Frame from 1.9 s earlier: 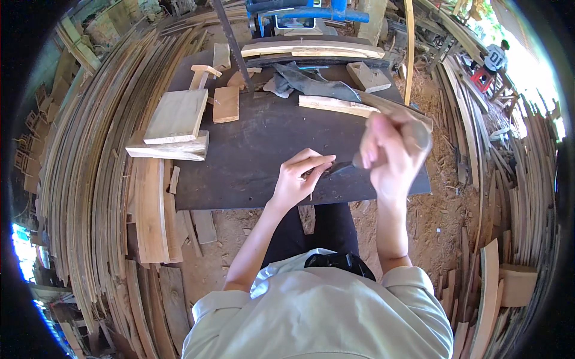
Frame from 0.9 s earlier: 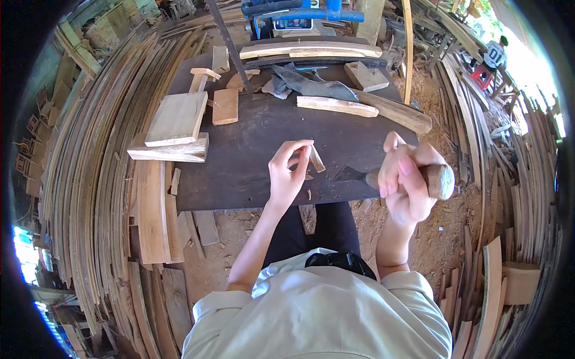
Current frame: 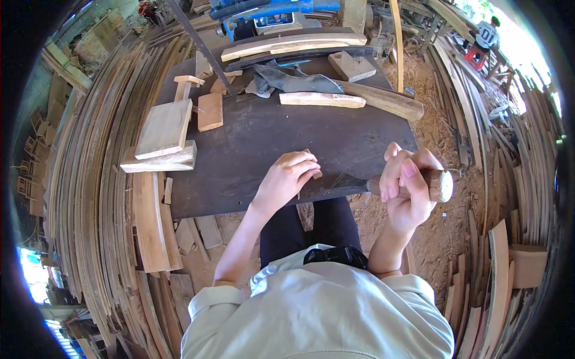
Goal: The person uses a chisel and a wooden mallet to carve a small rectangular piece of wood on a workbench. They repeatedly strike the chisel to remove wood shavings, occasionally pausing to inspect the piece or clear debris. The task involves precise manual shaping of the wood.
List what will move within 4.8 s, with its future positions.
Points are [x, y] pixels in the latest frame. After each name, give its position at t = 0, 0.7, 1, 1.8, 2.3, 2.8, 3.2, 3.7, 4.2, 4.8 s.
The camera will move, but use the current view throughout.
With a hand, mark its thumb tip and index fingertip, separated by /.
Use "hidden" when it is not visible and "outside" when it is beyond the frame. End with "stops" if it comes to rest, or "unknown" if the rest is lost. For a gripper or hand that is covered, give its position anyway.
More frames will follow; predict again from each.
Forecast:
wooden-handled chisel: [392, 186] [390, 187] [388, 188] [390, 189] [388, 188] [386, 186] [359, 168] [345, 155] [336, 151] [336, 154]
small rectangular wood piece: [314, 170] [312, 170] [310, 166] [312, 166] [291, 149] [299, 155] [304, 161] stops
left hand: [313, 172]/[316, 164] [311, 169]/[309, 167] [296, 150]/[293, 152] [318, 172]/[312, 156] [287, 149]/[285, 139] [296, 154]/[302, 140] [301, 162]/[305, 150] stops
right hand: [406, 162]/[408, 182] [412, 166]/[409, 184] [412, 164]/[408, 185] [418, 163]/[412, 183] [416, 161]/[410, 178] [412, 159]/[409, 180] [361, 122]/[368, 148] [329, 108]/[337, 130] [337, 110]/[333, 126] [333, 114]/[336, 130]

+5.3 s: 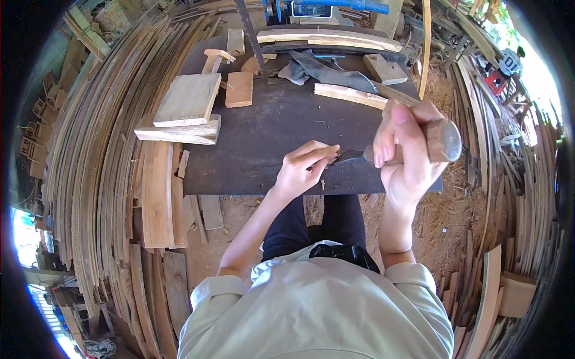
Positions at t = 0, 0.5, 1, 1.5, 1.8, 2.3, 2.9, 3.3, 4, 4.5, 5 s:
wooden-handled chisel: [392, 151] [391, 147] [378, 143] [389, 151] [383, 144] [378, 143] [377, 138] [380, 138] [396, 160] [416, 170] [417, 175]
small rectangular wood piece: [333, 156] [336, 158] [335, 156] [329, 157] [330, 156] [331, 157] [328, 158] [328, 156] [320, 150] [316, 147] [331, 154]
left hand: [328, 156]/[337, 149] [330, 162]/[339, 155] [328, 161]/[337, 153] [323, 158]/[333, 150] [325, 158]/[334, 151] [325, 157]/[333, 149] [323, 156]/[332, 149] [323, 154]/[329, 146] [318, 145]/[319, 129] [321, 158]/[309, 146] [324, 161]/[323, 154]
right hand: [394, 110]/[397, 133] [395, 105]/[397, 123] [377, 104]/[380, 123] [394, 104]/[397, 125] [375, 100]/[378, 119] [374, 105]/[376, 124] [373, 98]/[374, 116] [370, 99]/[372, 113] [417, 131]/[416, 154] [443, 150]/[441, 169] [440, 155]/[437, 176]

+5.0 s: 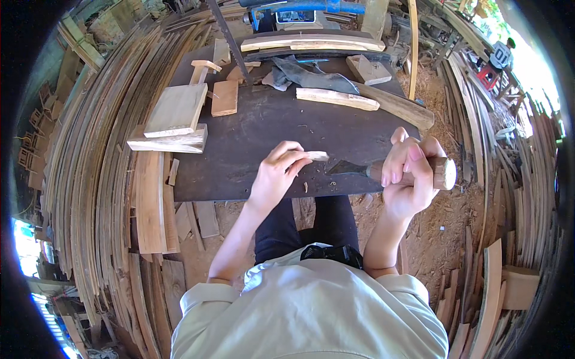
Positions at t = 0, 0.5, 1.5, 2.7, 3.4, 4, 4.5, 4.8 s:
wooden-handled chisel: [393, 171] [377, 166] [350, 143] [340, 135] [340, 144] [323, 130] [329, 134] [327, 138]
right hand: [416, 149]/[415, 171] [377, 140]/[385, 161] [345, 103]/[351, 126] [324, 85]/[333, 107] [333, 94]/[340, 120] [305, 89]/[311, 109] [314, 97]/[318, 112] [310, 100]/[315, 117]

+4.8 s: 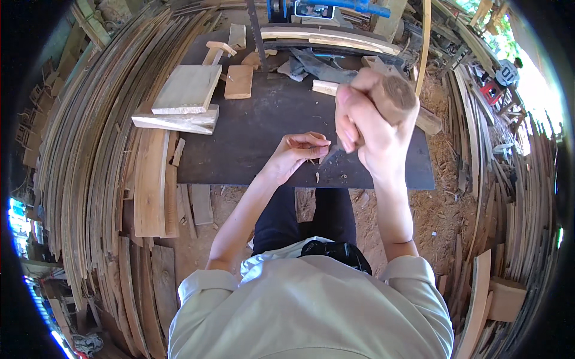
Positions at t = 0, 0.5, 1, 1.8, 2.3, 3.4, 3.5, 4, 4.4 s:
wooden-handled chisel: [364, 127] [359, 123] [383, 127] [390, 136] [375, 126] [378, 125] [389, 128] [378, 121] [376, 124]
small rectangular wood piece: [323, 152] [322, 151] [323, 150] [335, 154] [333, 154] [335, 155] [339, 151] [334, 153] [335, 153]
left hand: [321, 153]/[325, 145] [322, 153]/[325, 144] [325, 150]/[330, 142] [334, 155]/[338, 146] [335, 156]/[339, 146] [338, 156]/[341, 145] [339, 153]/[342, 143] [335, 155]/[338, 149] [336, 156]/[338, 148]
right hand: [351, 89]/[355, 106] [351, 87]/[356, 106] [381, 81]/[383, 98] [380, 90]/[383, 109] [377, 88]/[378, 105] [385, 85]/[384, 103] [405, 85]/[398, 106] [381, 85]/[385, 97] [369, 89]/[373, 101]

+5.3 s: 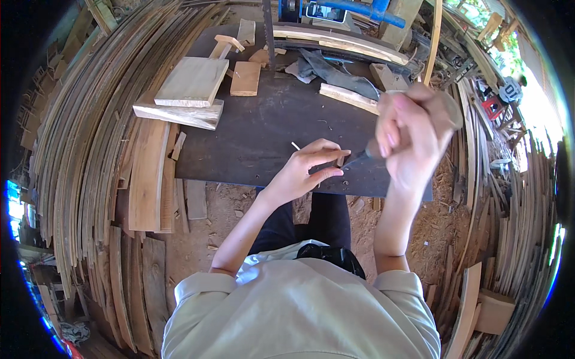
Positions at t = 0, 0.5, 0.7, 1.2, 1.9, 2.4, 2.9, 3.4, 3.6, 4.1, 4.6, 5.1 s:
wooden-handled chisel: [395, 138] [393, 138] [387, 136] [381, 140] [381, 140] [371, 141] [383, 142] [374, 132] [375, 132] [376, 133] [400, 139] [385, 135]
left hand: [340, 176]/[348, 153] [344, 159]/[350, 150] [340, 164]/[346, 154] [338, 165]/[344, 155] [338, 166]/[344, 156] [332, 165]/[338, 156] [333, 161]/[341, 152] [333, 164]/[342, 153] [332, 161]/[340, 151] [329, 159]/[337, 149] [335, 163]/[343, 152] [333, 169]/[339, 157]
right hand: [388, 94]/[389, 107] [399, 98]/[401, 112] [390, 97]/[394, 110] [381, 104]/[382, 118] [382, 105]/[385, 119] [372, 106]/[375, 118] [384, 103]/[387, 116] [381, 100]/[382, 111] [372, 95]/[375, 104] [374, 97]/[375, 101] [383, 100]/[387, 109] [369, 111]/[375, 122]

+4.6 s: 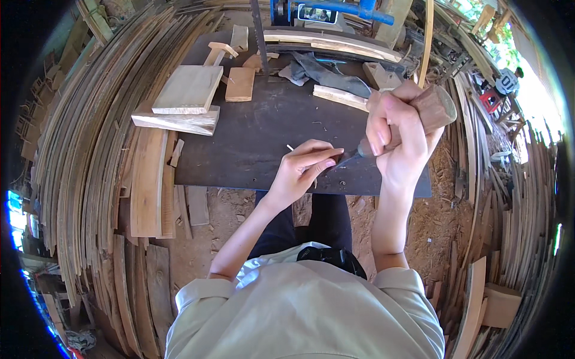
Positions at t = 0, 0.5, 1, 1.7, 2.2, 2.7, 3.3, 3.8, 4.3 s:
wooden-handled chisel: [389, 136] [375, 133] [391, 201] [380, 219] [407, 193] [405, 169] [372, 142] [367, 133] [373, 117]
small rectangular wood piece: [335, 158] [335, 161] [339, 171] [319, 158] [326, 159] [322, 157] [325, 157] [331, 156] [337, 150]
left hand: [330, 164]/[337, 153] [328, 169]/[334, 157] [331, 177]/[334, 165] [310, 157]/[312, 145] [321, 163]/[325, 150] [319, 161]/[323, 148] [326, 166]/[327, 152] [329, 164]/[331, 151] [333, 158]/[334, 145]
right hand: [369, 98]/[375, 107] [357, 110]/[364, 120] [370, 197]/[376, 194] [374, 234]/[374, 236] [424, 199]/[420, 189] [414, 161]/[417, 153] [357, 115]/[366, 123] [343, 111]/[355, 123] [353, 94]/[357, 103]

